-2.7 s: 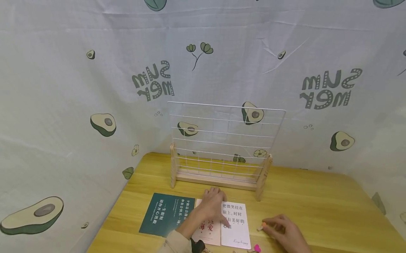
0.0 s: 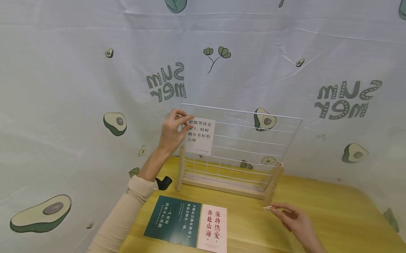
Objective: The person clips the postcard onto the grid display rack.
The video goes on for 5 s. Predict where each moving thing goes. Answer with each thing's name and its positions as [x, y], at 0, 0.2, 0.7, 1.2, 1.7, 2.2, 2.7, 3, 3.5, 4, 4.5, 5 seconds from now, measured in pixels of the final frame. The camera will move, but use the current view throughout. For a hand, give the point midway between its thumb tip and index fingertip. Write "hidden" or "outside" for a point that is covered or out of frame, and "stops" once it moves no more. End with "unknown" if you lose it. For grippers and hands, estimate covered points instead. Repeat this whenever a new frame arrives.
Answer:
orange heart clothespin: [268, 208] [256, 179] [224, 128] [217, 119] stops
left hand: [201, 121] [201, 121] [202, 121] [202, 121] [202, 121] [196, 121] [204, 172] [213, 200] [216, 212] [216, 216] [216, 214] [215, 203]
right hand: [280, 209] [268, 180] [236, 127] [227, 118] [224, 119] [232, 126] [265, 188] [272, 218] [271, 248] outside outside outside

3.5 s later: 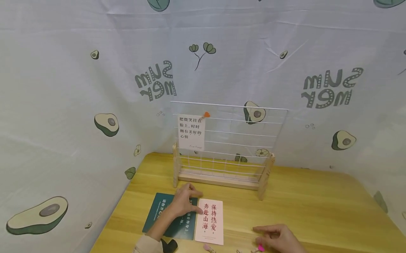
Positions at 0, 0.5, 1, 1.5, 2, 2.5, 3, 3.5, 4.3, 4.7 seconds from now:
pink postcard with red text: [210, 221] [210, 221] [211, 220] [208, 213] [207, 204] [205, 178] [220, 152] [234, 141] [247, 136] [248, 136]
magenta heart clothespin: [259, 249] [258, 247] [257, 245] [255, 241] [256, 240] [258, 238] [259, 238] [259, 237] [256, 238] [264, 202]
left hand: [211, 205] [211, 208] [211, 207] [210, 196] [209, 186] [207, 162] [220, 138] [235, 126] [251, 120] [251, 119]
right hand: [264, 235] [267, 248] [269, 248] [266, 243] [265, 242] [266, 240] [267, 240] [268, 240] [268, 241] [274, 202]

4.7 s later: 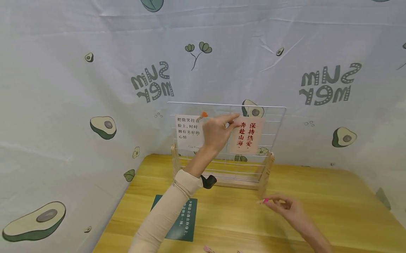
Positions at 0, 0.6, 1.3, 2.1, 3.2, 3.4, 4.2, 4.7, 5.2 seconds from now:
dark green postcard with long text lines: [184, 219] [184, 219] [184, 219] [184, 219] [184, 219] [182, 217] [184, 213] [192, 198] [195, 180]
magenta heart clothespin: [264, 201] [279, 122] [270, 119] stops
white heart clothespin: [239, 252] [239, 252] [239, 252] [239, 252] [239, 252] [239, 252] [243, 232] stops
left hand: [249, 118] [249, 118] [250, 119] [218, 167] [186, 206] [186, 205] [182, 193] [181, 188] [180, 179]
right hand: [274, 201] [290, 124] [283, 121] [272, 172] outside outside [252, 236] stops

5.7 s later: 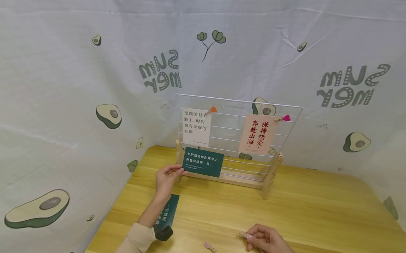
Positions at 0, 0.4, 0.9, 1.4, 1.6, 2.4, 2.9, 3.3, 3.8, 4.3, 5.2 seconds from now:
teal postcard with short text lines: [166, 215] [166, 215] [166, 215] [166, 215] [166, 215] [166, 215] [166, 215] [166, 215] [166, 215] [166, 215] [157, 211]
white heart clothespin: [246, 235] [245, 235] [238, 223] [227, 160] [227, 152] [221, 149] stops
left hand: [190, 168] [193, 166] [193, 164] [193, 164] [193, 164] [194, 163] [194, 162] [195, 161] [193, 163] [177, 178] [168, 202]
right hand: [255, 242] [255, 240] [246, 224] [239, 165] [238, 154] [232, 148] [230, 147] [230, 146] [239, 159] [233, 206] [218, 252]

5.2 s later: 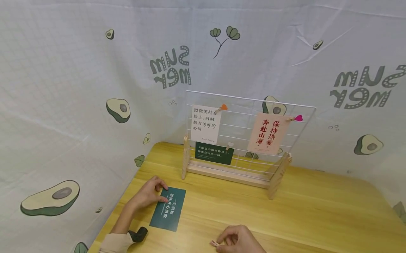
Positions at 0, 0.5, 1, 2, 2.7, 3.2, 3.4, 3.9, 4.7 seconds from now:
teal postcard with short text lines: [168, 209] [169, 215] [186, 203] [204, 179] [219, 174] [237, 175] [244, 173] [251, 167] [258, 165]
light pink heart clothespin: [215, 244] [219, 237] [218, 233] [219, 233] [223, 234] [226, 232] [229, 227] [227, 226] [225, 226]
left hand: [175, 198] [175, 200] [178, 188] [189, 176] [203, 171] [220, 171] [227, 170] [236, 171] [243, 170]
right hand: [224, 249] [229, 242] [227, 236] [228, 233] [231, 237] [233, 235] [234, 236] [232, 234] [233, 230]

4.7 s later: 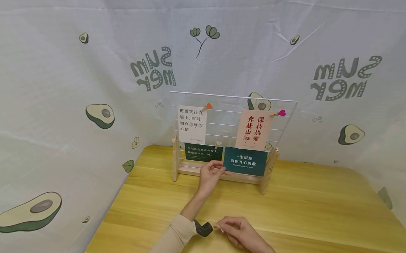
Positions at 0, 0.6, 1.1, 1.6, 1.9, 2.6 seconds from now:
light pink heart clothespin: [218, 226] [243, 204] [271, 156] [267, 152] [263, 151] [262, 151]
right hand: [226, 229] [251, 204] [284, 161] [277, 155] [274, 153] [273, 152]

